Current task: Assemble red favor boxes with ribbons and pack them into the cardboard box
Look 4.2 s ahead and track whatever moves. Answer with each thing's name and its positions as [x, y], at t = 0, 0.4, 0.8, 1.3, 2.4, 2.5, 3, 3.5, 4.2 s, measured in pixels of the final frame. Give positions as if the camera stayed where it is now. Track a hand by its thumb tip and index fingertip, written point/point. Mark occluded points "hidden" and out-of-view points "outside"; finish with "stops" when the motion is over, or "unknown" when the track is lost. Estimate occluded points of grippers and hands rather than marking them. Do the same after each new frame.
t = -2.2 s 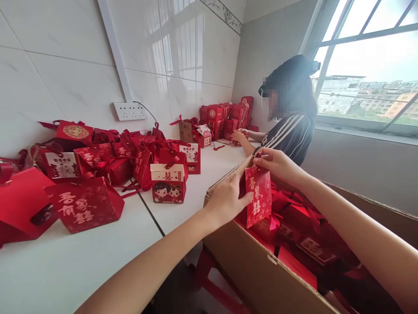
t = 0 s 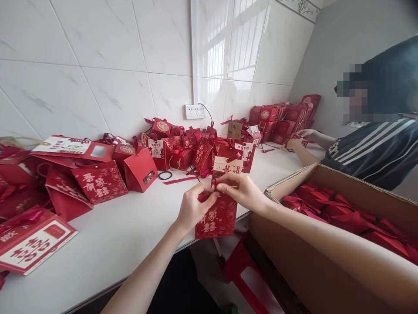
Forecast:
red floral favor box with gold lettering: [216, 214] [218, 216] [295, 187] [371, 218] hidden hidden hidden hidden hidden
red favor box with cartoon couple: [227, 167] [227, 167] [227, 167] [227, 167] [227, 179] [228, 178] [254, 210] [258, 219] [257, 220]
left hand: [217, 193]/[215, 197] [218, 190]/[214, 198] [264, 142]/[266, 140] [295, 211]/[293, 222] [225, 163]/[221, 156] [229, 161]/[225, 161] [254, 191]/[248, 187] [260, 176]/[250, 186] [261, 182]/[254, 182]
right hand: [216, 189]/[217, 189] [220, 195]/[223, 198] [313, 164]/[305, 168] [404, 202]/[404, 206] [325, 195]/[314, 189] [311, 195]/[304, 190] [264, 180]/[264, 181] [262, 182]/[259, 178] [262, 187]/[264, 187]

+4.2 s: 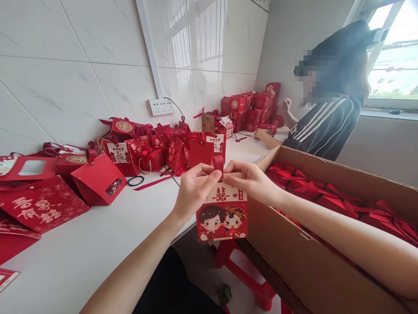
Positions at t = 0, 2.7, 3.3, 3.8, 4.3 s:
plain red favor box with window: [200, 150] [200, 150] [200, 150] [196, 159] [222, 203]
left hand: [221, 174]/[217, 175] [277, 208]/[275, 212] [282, 213]/[276, 212] [282, 215]/[278, 208] [182, 170]/[190, 175]
right hand: [221, 179]/[226, 178] [304, 216]/[307, 220] unknown

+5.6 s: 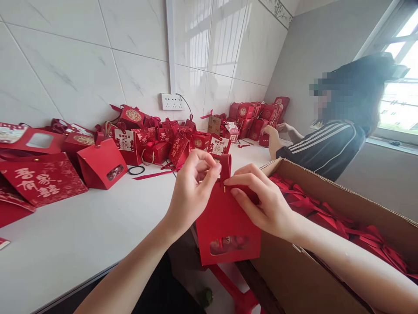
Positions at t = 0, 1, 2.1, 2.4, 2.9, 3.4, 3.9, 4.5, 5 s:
plain red favor box with window: [228, 218] [231, 224] [120, 225] [108, 236] [109, 235] [111, 234] stops
left hand: [222, 166]/[220, 165] [226, 177]/[232, 174] [101, 208]/[119, 177] [82, 215]/[99, 185] [84, 210]/[99, 182] [85, 207]/[101, 183] [89, 210]/[91, 209] [89, 211]/[90, 210] [90, 209]/[87, 215]
right hand: [237, 190]/[226, 184] [238, 192]/[236, 196] [125, 201]/[122, 205] [103, 207]/[102, 212] [109, 206]/[109, 202] [106, 201]/[108, 207] [107, 201]/[110, 208] stops

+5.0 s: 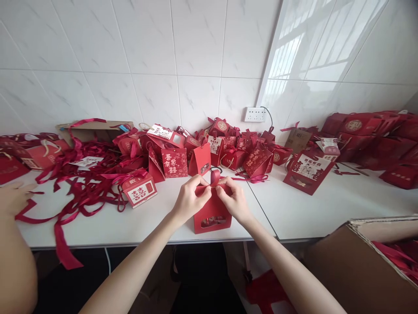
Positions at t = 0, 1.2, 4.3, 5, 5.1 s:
plain red favor box with window: [212, 211] [338, 186] hidden hidden hidden
red window favor box with white illustrated panel: [310, 171] [310, 171] [310, 171] [299, 170] [292, 177]
left hand: [209, 187]/[207, 190] [323, 150]/[322, 150] [281, 196]/[285, 201] [257, 193]/[262, 198] [258, 190]/[262, 192]
right hand: [218, 186]/[219, 190] outside unknown

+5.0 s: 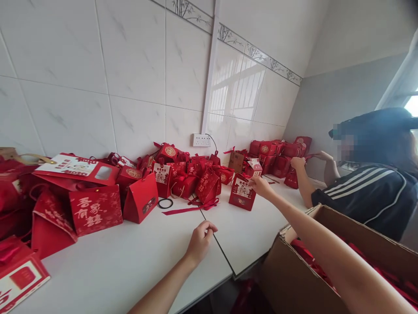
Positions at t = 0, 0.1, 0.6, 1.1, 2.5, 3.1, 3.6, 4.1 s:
red window favor box with white illustrated panel: [243, 193] [238, 202] [241, 224] [244, 224] [248, 226] [252, 228] [267, 226] outside
left hand: [212, 230]/[218, 234] [212, 226]/[216, 226] [230, 201]/[227, 193] [242, 196]/[237, 193] [241, 203]/[244, 195] [242, 203]/[250, 196] [243, 245]/[231, 210] [325, 249]/[323, 260]
right hand: [248, 182]/[248, 183] [248, 190]/[245, 192] [249, 208]/[239, 199] [242, 208]/[241, 203] [247, 204]/[247, 211] [250, 205]/[250, 211] [291, 208]/[288, 209] [372, 260]/[371, 269]

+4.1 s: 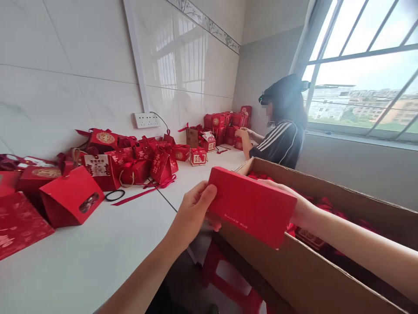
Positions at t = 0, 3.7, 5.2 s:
red double-happiness box with bow and cord: hidden [139, 228] [164, 208]
left hand: [215, 182]/[226, 192] [114, 238]/[109, 209] [149, 195]/[149, 191]
right hand: [257, 181]/[257, 187] [186, 233]/[183, 225] [169, 194]/[172, 185]

